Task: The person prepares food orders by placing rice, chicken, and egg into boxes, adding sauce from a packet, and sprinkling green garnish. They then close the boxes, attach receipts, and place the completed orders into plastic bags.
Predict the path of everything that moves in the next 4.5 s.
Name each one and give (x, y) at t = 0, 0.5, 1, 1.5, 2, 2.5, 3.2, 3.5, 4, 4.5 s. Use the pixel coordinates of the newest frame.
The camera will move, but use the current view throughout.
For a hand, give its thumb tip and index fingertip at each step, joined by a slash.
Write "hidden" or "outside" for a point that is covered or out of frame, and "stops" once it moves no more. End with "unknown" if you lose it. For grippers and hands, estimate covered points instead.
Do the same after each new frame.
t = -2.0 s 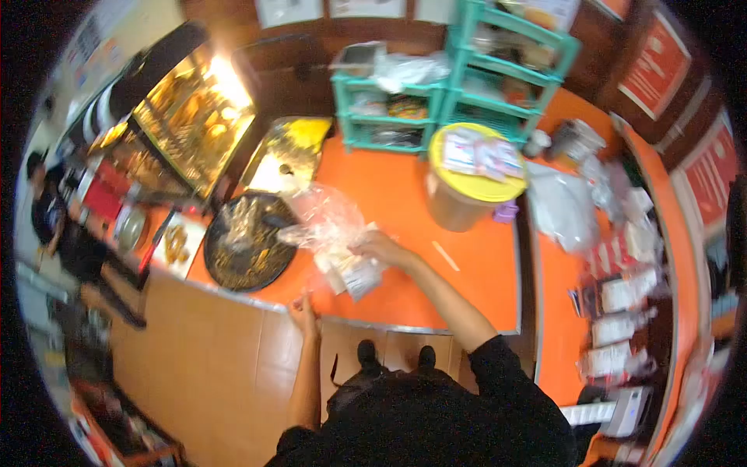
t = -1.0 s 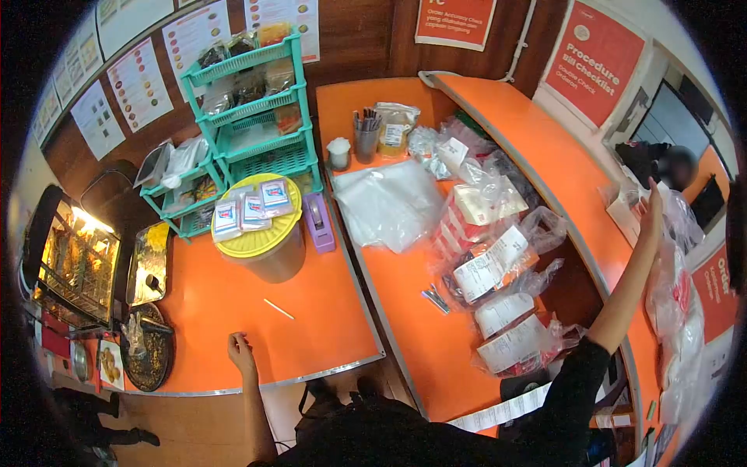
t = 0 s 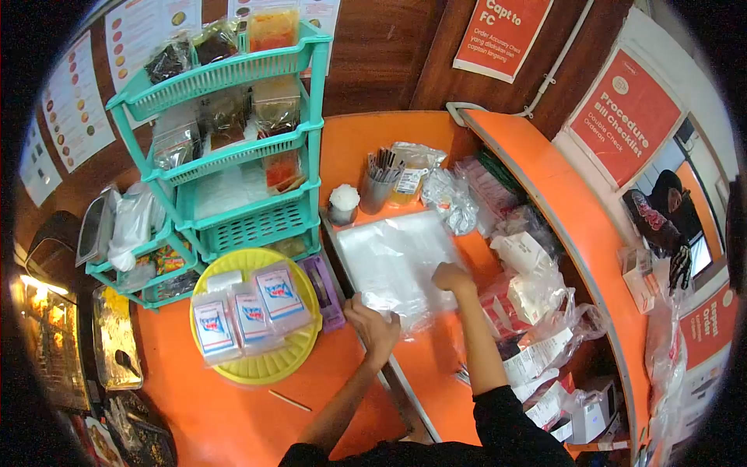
flat stack of clear plastic bags: (399, 266) (391, 259) (391, 247) stops
left hand: (389, 307)/(366, 292) (439, 254)/(429, 250) (478, 192)/(469, 183) (480, 192)/(473, 189) (477, 195)/(473, 196) (475, 191)/(477, 198) (480, 196)/(473, 200) (480, 194)/(475, 199) (480, 194)/(477, 199) (480, 183)/(473, 193)
right hand: (433, 274)/(440, 269) (479, 213)/(484, 216) (492, 208)/(483, 213) (493, 207)/(487, 214) (491, 206)/(488, 211) (491, 203)/(486, 210) (491, 193)/(491, 202) (490, 188)/(495, 194) (500, 185)/(504, 190) (499, 185)/(503, 190)

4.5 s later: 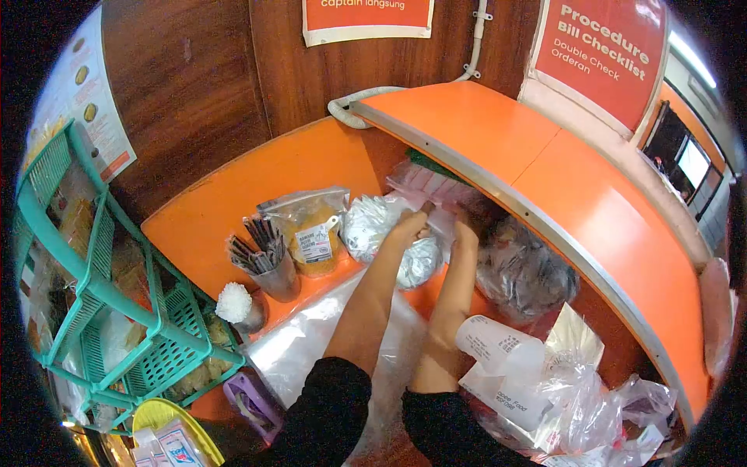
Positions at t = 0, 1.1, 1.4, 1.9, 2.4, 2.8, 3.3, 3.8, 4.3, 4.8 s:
bundle of white plastic bags: (439, 224) (414, 211) (398, 220) (382, 332) (363, 367) (347, 383) (347, 383) (340, 390) (331, 391) (341, 387)
cup of black straws: (268, 264) (268, 264) (268, 264) (268, 264) (310, 299) (309, 300) (311, 301) (302, 290) (260, 268) (268, 269)
zip pouch of yellow garnish: (310, 233) (310, 233) (310, 233) (310, 233) (310, 233) (289, 251) (315, 240) (294, 237) (310, 240) (319, 232)
left hand: (430, 202)/(424, 219) (431, 195)/(431, 221) (411, 182)/(424, 225) (351, 327)/(351, 334) (293, 329)/(304, 283) (296, 319)/(305, 288) (291, 319)/(301, 287) (308, 307)/(283, 259) (274, 279)/(230, 248) (271, 331)/(212, 331)
right hand: (457, 197)/(467, 199) (470, 200)/(481, 198) (484, 212)/(491, 203) (408, 312)/(407, 284) (400, 322)/(402, 290) (315, 272)/(340, 241) (342, 228)/(366, 217) (386, 295)/(382, 320) (313, 251)/(336, 237) (335, 316)/(346, 295)

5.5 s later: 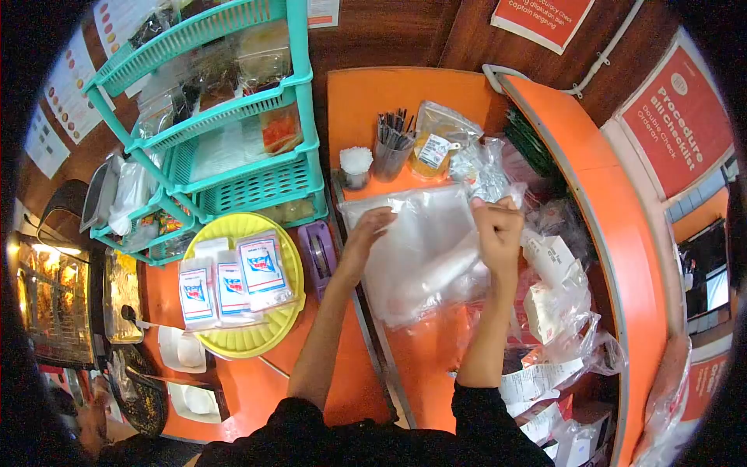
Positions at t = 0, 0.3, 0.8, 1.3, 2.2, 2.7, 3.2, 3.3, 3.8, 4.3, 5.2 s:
bundle of white plastic bags: (430, 257) (470, 270) (419, 245) (421, 244) (413, 256) stops
left hand: (382, 222)/(385, 208) (402, 289)/(419, 267) (408, 268)/(407, 265) (395, 269)/(370, 260) (442, 229)/(442, 197) (431, 266)/(436, 218) (432, 254)/(436, 216) (430, 253)/(435, 215) (421, 240)/(432, 214) (418, 242)/(428, 227) (350, 446)/(357, 393)
right hand: (469, 199)/(477, 227) (481, 140)/(476, 173) (476, 153)/(468, 164) (433, 263)/(434, 258) (439, 281)/(443, 266) (438, 275)/(436, 267) (428, 289)/(430, 289) (431, 298)/(433, 298) (423, 267)/(431, 263) (435, 277)/(444, 271) outside/(378, 459)

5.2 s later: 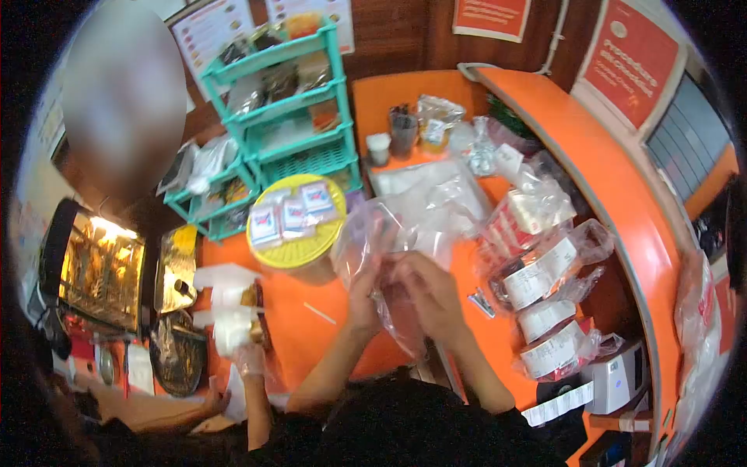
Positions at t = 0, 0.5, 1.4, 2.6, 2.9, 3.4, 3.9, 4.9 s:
clear plastic carrier bag: (376, 266) (346, 393) (335, 415) (295, 410) (293, 381) (256, 411) (209, 465) (156, 416)
left hand: (374, 260)/(382, 241) (309, 416)/(319, 382) (320, 420)/(320, 410) (268, 409)/(256, 398) (260, 408)/(248, 399) (246, 441)/(221, 429) outside (168, 416)/(158, 409)
right hand: (403, 272)/(394, 262) (353, 349)/(345, 333) (332, 418)/(337, 415) (320, 355)/(324, 350) (311, 327)/(306, 320) (246, 365)/(250, 360) (191, 416)/(186, 417) (133, 406)/(130, 399)

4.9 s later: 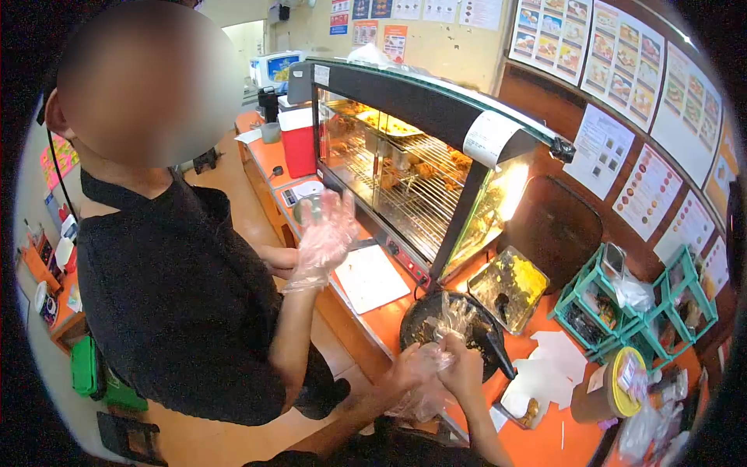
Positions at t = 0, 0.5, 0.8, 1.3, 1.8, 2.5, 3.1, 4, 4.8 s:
clear plastic carrier bag: (427, 385) (416, 414) (418, 430) (405, 440) (449, 440) (571, 452) (568, 453) outside outside
paper order receipt: (497, 418) (497, 418) (497, 418) (497, 418) (497, 418) (497, 418) (497, 418) (495, 428) (553, 435)
thin pale stick: (563, 435) (563, 435) (563, 435) (563, 435) (563, 435) (563, 435) (563, 435) (558, 428) (622, 456)
left hand: (415, 386)/(413, 369) (385, 387)/(387, 371) (374, 412)/(374, 393) (387, 417)/(400, 405) (408, 411)/(428, 401) outside unknown
right hand: (437, 358)/(449, 352) (452, 421)/(458, 406) (455, 448)/(457, 433) (423, 465)/(438, 450) (462, 465)/(482, 452) (591, 438)/(594, 437) (609, 445)/(606, 442) (554, 437)/(560, 431) (612, 466)/(619, 462)

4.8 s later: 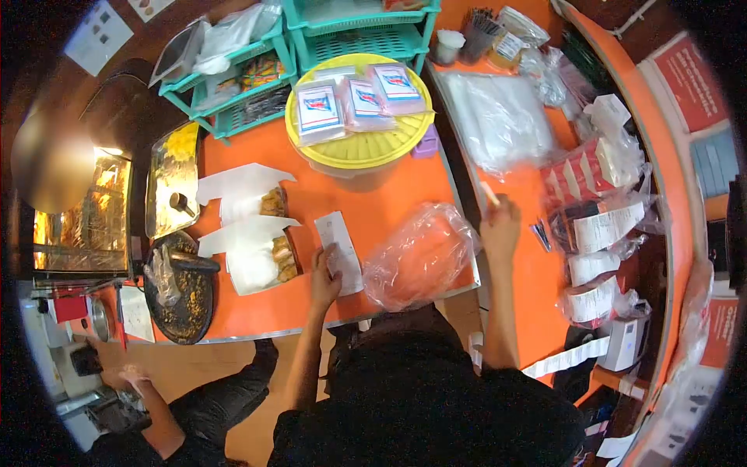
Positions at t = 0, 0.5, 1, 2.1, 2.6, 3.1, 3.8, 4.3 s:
thin pale stick: (490, 194) (389, 223) (358, 222) (348, 216) (354, 222) (359, 212) stops
small metal stapler: (540, 235) (385, 213) (335, 212) stops
dark sauce packet: hidden hidden hidden hidden hidden hidden (287, 32) (210, 266)
left hand: (343, 273)/(338, 244) (346, 268)/(328, 234) (347, 273)/(318, 231) (327, 298)/(322, 306) (336, 265)/(330, 267) (287, 145)/(283, 152) (261, 27)/(274, 20) (197, 256)/(206, 242)
right hand: (491, 215)/(499, 200) (390, 227)/(395, 212) (342, 227)/(344, 229) (357, 224)/(366, 204) (370, 218)/(361, 203) outside outside outside

